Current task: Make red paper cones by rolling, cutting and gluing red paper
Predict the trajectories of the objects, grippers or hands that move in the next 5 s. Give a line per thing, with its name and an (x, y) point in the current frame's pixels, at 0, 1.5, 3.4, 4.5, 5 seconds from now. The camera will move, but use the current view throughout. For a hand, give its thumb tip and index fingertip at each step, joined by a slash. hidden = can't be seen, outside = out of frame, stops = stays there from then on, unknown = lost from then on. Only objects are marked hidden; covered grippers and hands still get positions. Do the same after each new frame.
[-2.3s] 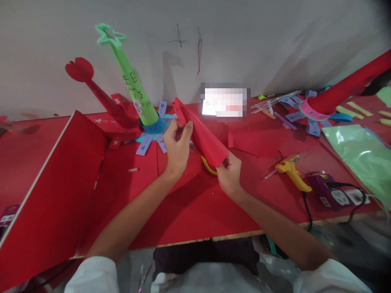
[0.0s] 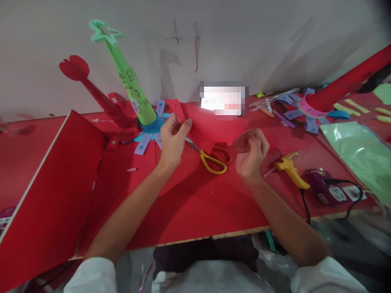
red paper sheet: (206, 125) (207, 139) (194, 135) (199, 142) (202, 145)
left hand: (193, 118)/(189, 122) (209, 131)/(203, 138) (182, 119)/(182, 130) (189, 122)/(181, 139) (191, 122)/(181, 140)
right hand: (247, 134)/(243, 144) (201, 158)/(214, 123) (210, 150)/(212, 146) (203, 161)/(211, 150) (205, 161)/(208, 163)

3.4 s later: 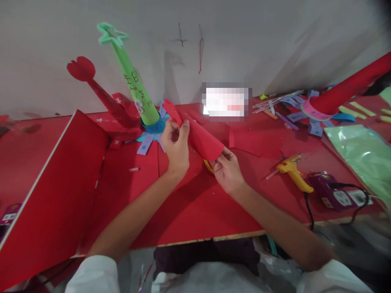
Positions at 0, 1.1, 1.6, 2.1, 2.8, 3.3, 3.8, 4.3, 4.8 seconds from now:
red paper sheet: (197, 136) (202, 143) (205, 145) (205, 147) (208, 148) (214, 140) (209, 146) (217, 141) (220, 147)
left hand: (186, 119)/(186, 130) (193, 123)/(184, 140) (195, 122)/(185, 140) (196, 126)/(189, 140) (207, 127)/(194, 139) (214, 138)/(207, 147) (213, 132)/(199, 142) (215, 138)/(207, 146) (221, 142)/(211, 149)
right hand: (212, 151)/(215, 147) (205, 162)/(214, 151) (208, 162)/(210, 164) (204, 167)/(206, 155) (225, 142)/(217, 126) (210, 156)/(214, 129) (208, 154)/(207, 142) (207, 153)/(209, 139) (210, 150)/(213, 133)

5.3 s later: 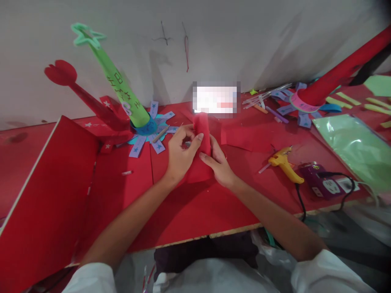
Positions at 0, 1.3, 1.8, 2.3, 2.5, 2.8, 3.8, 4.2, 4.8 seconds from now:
red paper sheet: (202, 146) (210, 147) (205, 147) (205, 149) (205, 149) (205, 149) (198, 143) (180, 132) (178, 132)
left hand: (202, 134)/(194, 144) (207, 141)/(202, 147) (203, 131)/(191, 141) (203, 131)/(192, 141) (204, 130)/(192, 141) (204, 131)/(193, 141) (197, 125)/(182, 132) unknown

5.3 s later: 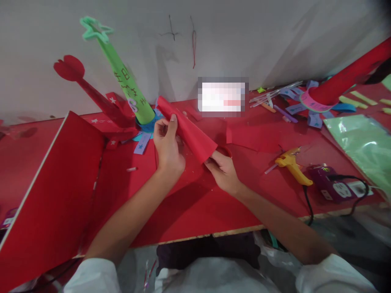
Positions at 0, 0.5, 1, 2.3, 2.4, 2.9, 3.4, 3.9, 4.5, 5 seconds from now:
red paper sheet: (191, 133) (199, 137) (187, 129) (218, 143) (218, 143) (222, 144) (222, 143) (216, 150) (211, 154) (210, 152)
left hand: (175, 113)/(169, 128) (186, 118)/(177, 133) (172, 110)/(166, 127) (213, 139)/(209, 144) (211, 139)/(208, 144) (211, 142)/(209, 148) (213, 140)/(208, 144) (211, 140)/(209, 142) (208, 144)/(203, 151) (205, 142)/(193, 148)
right hand: (202, 159)/(194, 155) (201, 163)/(195, 147) (221, 154)/(218, 152) (203, 151)/(209, 140) (202, 151)/(209, 140) (208, 148)/(216, 134) (217, 143)/(226, 128) (214, 143)/(218, 130) (217, 145)/(219, 125) (214, 144)/(214, 133)

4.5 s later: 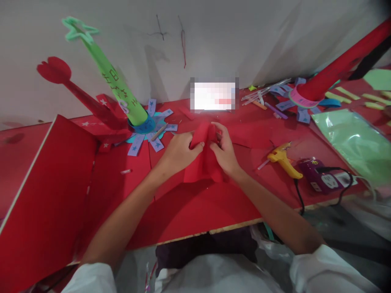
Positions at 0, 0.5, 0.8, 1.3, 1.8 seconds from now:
left hand: (201, 143)/(196, 150) (198, 142)/(186, 148) (197, 142)/(185, 147) (195, 143)/(190, 148) (195, 141)/(186, 149)
right hand: (211, 144)/(212, 124) (208, 143)/(206, 132) (209, 142)/(207, 134) (209, 141)/(208, 131) (210, 141)/(208, 131)

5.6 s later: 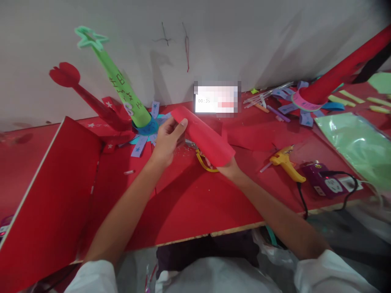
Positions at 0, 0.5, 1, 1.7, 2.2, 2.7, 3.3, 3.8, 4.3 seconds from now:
red paper sheet: (205, 137) (202, 136) (202, 136) (200, 135) (199, 139) (198, 139) (199, 139) (198, 142) (199, 142)
left hand: (192, 118)/(183, 127) (189, 120)/(181, 125) (189, 120)/(181, 128) (186, 118)/(179, 127) (180, 117)/(174, 129) (184, 118)/(180, 124) (179, 113)/(175, 120) (183, 115)/(179, 122) (184, 115)/(181, 129)
right hand: (208, 143)/(199, 154) (206, 153)/(206, 142) (203, 155)/(203, 147) (204, 153)/(201, 136) (207, 153)/(202, 133) (205, 156)/(200, 138) (205, 153)/(200, 135) (205, 155)/(202, 136) (210, 154)/(202, 136)

